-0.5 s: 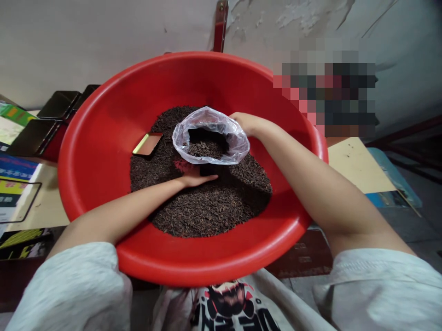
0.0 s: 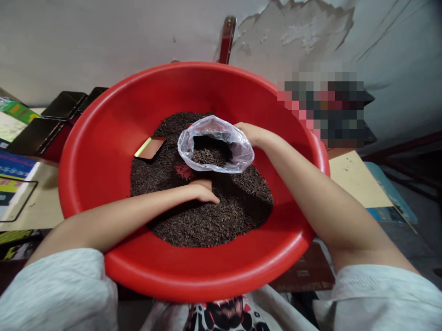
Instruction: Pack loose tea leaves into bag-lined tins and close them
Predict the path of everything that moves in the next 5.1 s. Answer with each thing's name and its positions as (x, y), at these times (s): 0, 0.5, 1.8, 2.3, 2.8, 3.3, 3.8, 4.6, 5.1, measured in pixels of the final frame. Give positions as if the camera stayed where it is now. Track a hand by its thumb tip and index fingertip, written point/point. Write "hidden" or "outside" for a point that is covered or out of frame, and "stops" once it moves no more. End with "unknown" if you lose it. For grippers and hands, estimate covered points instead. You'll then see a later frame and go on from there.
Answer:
clear plastic liner bag: (215, 145) (215, 147) (216, 146) (215, 145) (215, 146) (215, 135) (222, 144) (220, 136) (221, 142)
black and red rectangular tin: (213, 167) (213, 167) (212, 166) (212, 168) (212, 167) (215, 168) (217, 170) (221, 165) (222, 168)
left hand: (219, 204)/(215, 197) (231, 211)/(229, 200) unknown

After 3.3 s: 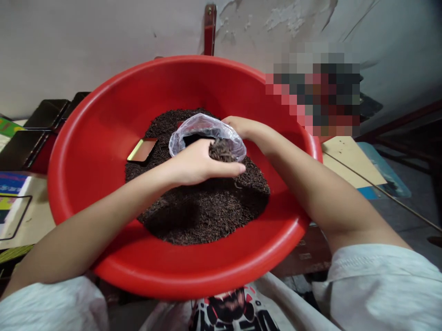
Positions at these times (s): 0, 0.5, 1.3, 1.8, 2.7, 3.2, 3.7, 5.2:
clear plastic liner bag: (206, 131) (214, 140) (211, 132) (213, 138) (213, 135) (210, 142) stops
left hand: (241, 167)/(235, 161) (211, 151)/(216, 139) (206, 156)/(205, 148) (213, 169)/(211, 159) (217, 160)/(213, 149) (227, 196)/(214, 177) (226, 196)/(215, 193) (228, 207)/(210, 182)

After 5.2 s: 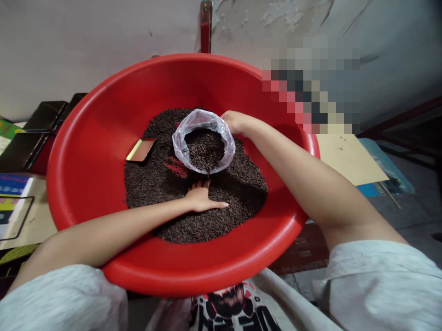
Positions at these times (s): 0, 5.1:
right hand: (217, 131)/(221, 135) (183, 98)/(190, 106)

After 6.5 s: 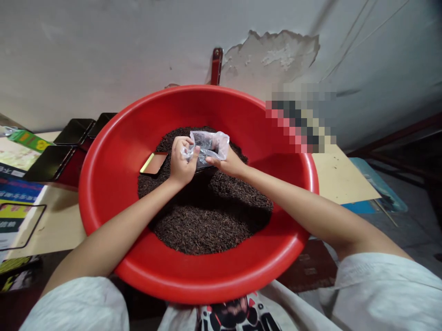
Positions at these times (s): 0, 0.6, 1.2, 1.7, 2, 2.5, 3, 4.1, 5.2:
clear plastic liner bag: (206, 148) (208, 148) (210, 147) (206, 148) (205, 149) (203, 148) (199, 155) (197, 166) (190, 164)
left hand: (197, 146)/(188, 151) (202, 152)/(195, 145) (208, 155)/(190, 130) (190, 145)/(189, 153) (207, 150)/(196, 157) (198, 161)/(198, 155) (202, 158)/(200, 145) (193, 190)/(198, 166) (195, 186)/(197, 174)
right hand: (203, 160)/(200, 141) (205, 144)/(211, 146) (209, 142)/(223, 142) (216, 152)/(216, 148) (208, 150)/(206, 153) (200, 167)/(204, 159) (202, 155)/(202, 163) (198, 157)/(193, 154) (203, 182)/(188, 160)

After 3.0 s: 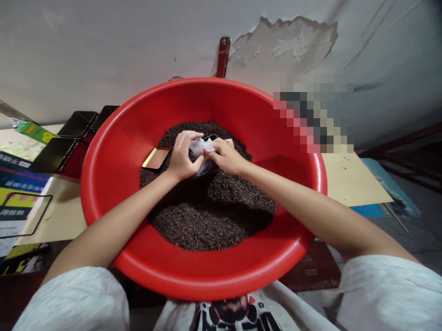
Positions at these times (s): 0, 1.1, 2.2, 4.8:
clear plastic liner bag: (201, 150) (198, 161) (191, 160) hidden
black tin lid with gold inside: (156, 158) (156, 158) (156, 158) (197, 156)
left hand: (204, 154)/(202, 140) (194, 186)/(199, 161) (197, 182)/(199, 170) (178, 158)/(175, 148)
right hand: (204, 150)/(204, 159) (200, 152)/(195, 149) (205, 178)/(190, 156) (213, 180)/(205, 129)

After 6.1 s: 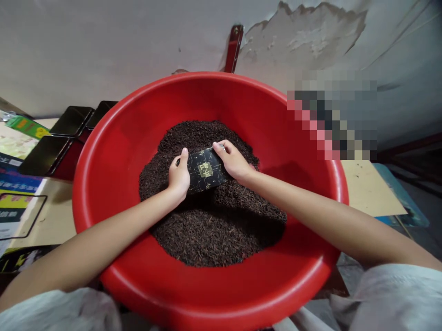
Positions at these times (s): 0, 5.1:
black and red rectangular tin: (206, 176) (381, 135)
black tin lid with gold inside: (205, 169) (393, 127)
left hand: (182, 148)/(188, 158) (435, 158)/outside
right hand: (211, 142)/(215, 152) (377, 170)/(373, 163)

